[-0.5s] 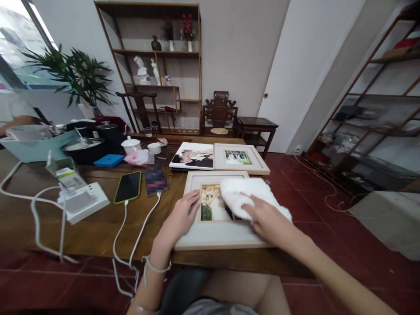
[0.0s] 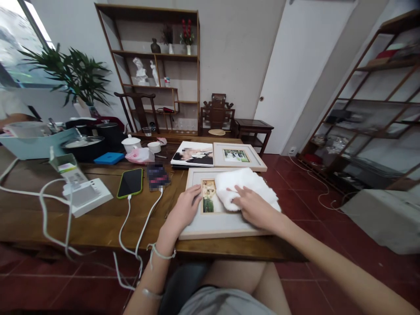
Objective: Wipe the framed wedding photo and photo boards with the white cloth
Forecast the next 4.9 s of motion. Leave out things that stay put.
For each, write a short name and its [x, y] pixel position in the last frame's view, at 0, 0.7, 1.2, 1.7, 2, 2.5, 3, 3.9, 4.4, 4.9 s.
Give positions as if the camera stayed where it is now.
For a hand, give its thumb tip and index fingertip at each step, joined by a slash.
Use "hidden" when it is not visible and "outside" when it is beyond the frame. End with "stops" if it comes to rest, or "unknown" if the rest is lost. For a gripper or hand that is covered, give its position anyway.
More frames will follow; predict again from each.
white cloth: [244, 190] [238, 172] [243, 205] [218, 197] [245, 204] [241, 147] [234, 172] [272, 164] [272, 155] [244, 179]
left hand: [202, 196]/[206, 189] [203, 196]/[207, 190] [200, 201]/[202, 187] [194, 190]/[199, 179] [198, 194]/[204, 187] [207, 194]/[209, 189] [206, 195]/[207, 187] [208, 196]/[206, 184] [207, 196]/[206, 185] [203, 195]/[202, 184]
right hand: [248, 207]/[235, 207] [235, 184]/[226, 182] [240, 223]/[228, 220] [216, 217]/[201, 218] [246, 226]/[234, 231] [240, 164]/[229, 160] [237, 182]/[228, 184] [284, 151]/[286, 145] [270, 164]/[265, 159] [249, 194]/[234, 190]

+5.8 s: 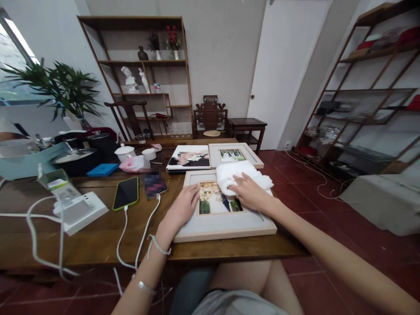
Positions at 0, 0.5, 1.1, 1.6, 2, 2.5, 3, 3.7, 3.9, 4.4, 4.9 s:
white cloth: [241, 179] [248, 197] [247, 195] [244, 171] [245, 193] [244, 182] [239, 192] [241, 170] [234, 180] [243, 195] [232, 182]
right hand: [240, 194]/[229, 191] [245, 217]/[231, 209] [242, 216]/[230, 213] [238, 181]/[229, 175] [238, 213]/[227, 210] [237, 194]/[226, 186] [235, 211]/[223, 209] [235, 180]/[227, 176] [230, 194]/[218, 192] [230, 211]/[224, 206] [228, 199]/[215, 197]

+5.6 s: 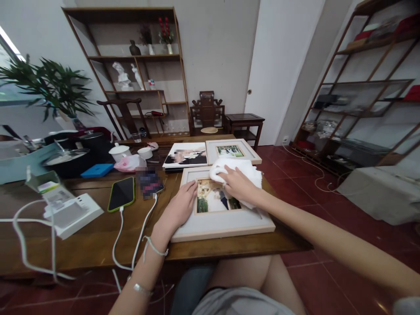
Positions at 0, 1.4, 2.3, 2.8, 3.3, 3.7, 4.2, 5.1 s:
white cloth: [236, 174] [240, 137] [247, 168] [257, 199] [242, 172] [252, 214] [236, 167] [234, 167]
right hand: [227, 184]/[216, 179] [241, 151]/[231, 149] [254, 179]/[243, 185] [269, 207]/[248, 211] [239, 185]/[229, 185] [248, 237]/[230, 232] [229, 179]/[222, 174] [227, 180]/[220, 175]

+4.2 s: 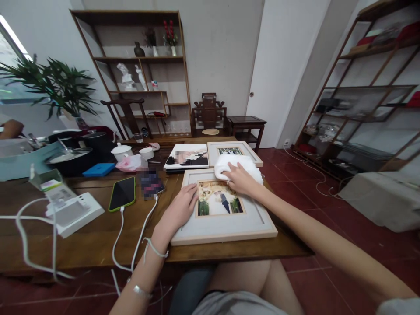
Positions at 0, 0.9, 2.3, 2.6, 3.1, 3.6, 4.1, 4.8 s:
white cloth: [238, 170] [236, 169] [231, 187] [240, 228] [237, 169] [251, 217] [240, 161] [241, 214]
right hand: [230, 181]/[223, 176] [229, 182]/[221, 177] [228, 204]/[215, 202] [237, 262]/[220, 259] [231, 180]/[223, 177] [249, 236]/[233, 237] [242, 175]/[226, 175] [238, 240]/[219, 232]

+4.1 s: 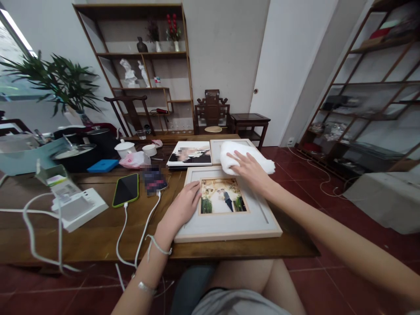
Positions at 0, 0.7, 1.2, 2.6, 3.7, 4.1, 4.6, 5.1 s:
white cloth: [244, 159] [245, 213] [235, 169] [239, 211] [219, 198] [259, 199] [246, 134] [230, 168]
left hand: [201, 192]/[204, 185] [201, 192]/[204, 185] [202, 192]/[204, 185] [200, 192]/[204, 184] [198, 185]/[194, 172] [202, 193]/[204, 189] stops
right hand: [245, 173]/[230, 173] [241, 239]/[222, 230] [228, 182]/[220, 178] [234, 234]/[221, 234] [216, 222]/[203, 226] [258, 219]/[247, 225] [240, 150]/[232, 146] [228, 178]/[220, 178]

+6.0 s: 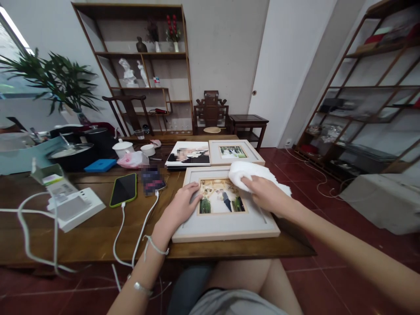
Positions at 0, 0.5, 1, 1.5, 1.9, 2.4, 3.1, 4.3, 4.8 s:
white cloth: [256, 178] [245, 175] [254, 198] [242, 177] [253, 216] [239, 169] [243, 191] [231, 171] [238, 210]
right hand: [259, 190]/[243, 185] [244, 191]/[234, 189] [246, 217]/[234, 208] [237, 194]/[228, 192] [246, 241]/[230, 234] [232, 182]/[223, 179] [233, 207]/[222, 200] [227, 183]/[218, 178] [234, 230]/[222, 230]

